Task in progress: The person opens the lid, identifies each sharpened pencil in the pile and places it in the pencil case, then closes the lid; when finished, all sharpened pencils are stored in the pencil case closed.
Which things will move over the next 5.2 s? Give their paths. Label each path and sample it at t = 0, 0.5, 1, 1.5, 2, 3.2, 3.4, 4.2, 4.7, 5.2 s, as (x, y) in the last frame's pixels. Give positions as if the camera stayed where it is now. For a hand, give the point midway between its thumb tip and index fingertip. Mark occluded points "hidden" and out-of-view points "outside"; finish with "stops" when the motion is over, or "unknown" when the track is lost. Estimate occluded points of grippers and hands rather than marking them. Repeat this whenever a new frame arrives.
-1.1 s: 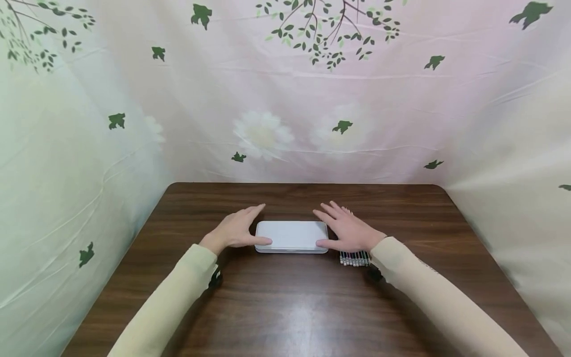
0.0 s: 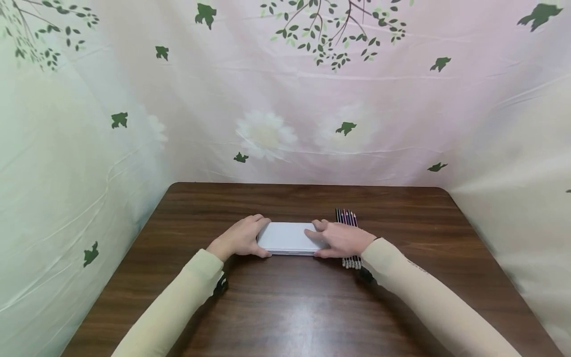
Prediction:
white pencil case: (292, 238) (291, 239) (293, 236) (293, 231) (293, 226) stops
short black pencil: (368, 249) (368, 249) (368, 249) (368, 249) (368, 249) (368, 249) (368, 249) (368, 249) (370, 248) (380, 248)
right hand: (314, 245) (313, 237) (322, 221) (324, 207) (328, 202) (331, 222) (337, 222) (371, 242) (374, 242) (382, 244)

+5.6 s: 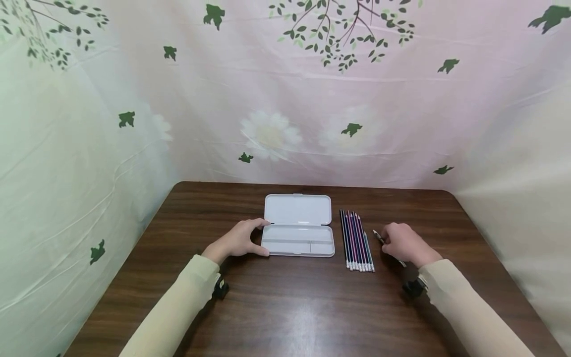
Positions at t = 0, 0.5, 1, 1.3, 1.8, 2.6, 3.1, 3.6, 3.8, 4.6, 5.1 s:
short black pencil: (388, 248) (377, 235) (343, 233) (329, 239) (303, 242) (287, 247) stops
right hand: (390, 246) (378, 234) (343, 235) (330, 240) (305, 243) (293, 245) (321, 235) (355, 232) (365, 235) (373, 243) (378, 244)

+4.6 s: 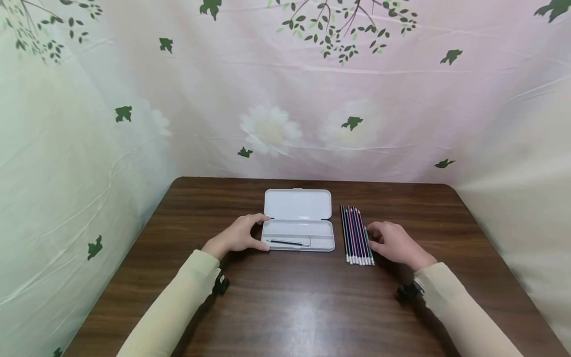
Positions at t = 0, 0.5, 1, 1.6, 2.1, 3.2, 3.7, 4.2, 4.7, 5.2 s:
short teal pencil: (369, 246) (376, 244) (381, 244) (377, 233) (348, 230) (288, 241) stops
right hand: (374, 238) (378, 239) (384, 241) (379, 233) (351, 232) (296, 242) (291, 241) (310, 239) (341, 233) (369, 236)

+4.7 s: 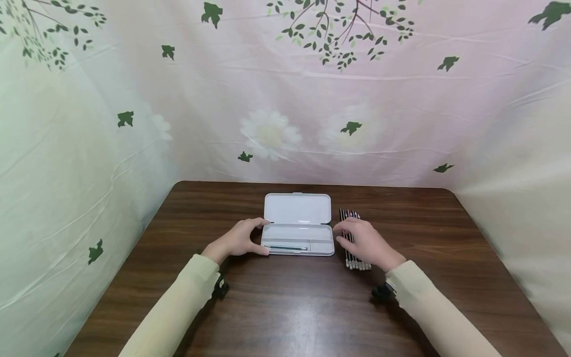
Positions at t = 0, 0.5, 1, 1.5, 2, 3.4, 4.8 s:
long dark blue pencil: (363, 240) (363, 240) (363, 240) (367, 241) (370, 241) (356, 233) (297, 235)
right hand: (341, 236) (369, 240) (371, 241) (373, 242) (377, 244) (363, 235) (303, 236)

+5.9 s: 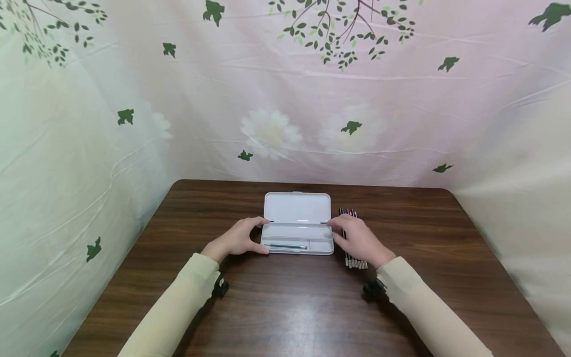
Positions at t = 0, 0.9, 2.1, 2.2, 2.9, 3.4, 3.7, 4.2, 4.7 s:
long red pencil: (360, 240) (360, 240) (366, 239) (365, 239) (370, 240) (372, 236) (364, 235) (348, 231) (322, 231)
right hand: (335, 231) (367, 237) (372, 238) (372, 238) (375, 240) (376, 237) (367, 237) (353, 235) (329, 234)

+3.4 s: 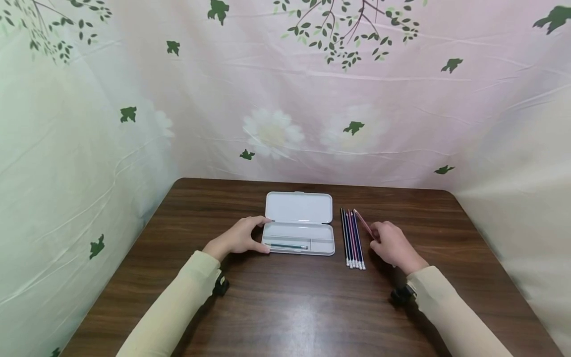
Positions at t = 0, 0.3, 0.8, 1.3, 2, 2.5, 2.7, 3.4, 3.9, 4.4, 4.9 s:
long red pencil: (373, 237) (365, 235) (350, 231) (324, 232) (299, 232) stops
right hand: (377, 238) (369, 238) (355, 235) (330, 234) (306, 233) (315, 233) (328, 232) (361, 236) stops

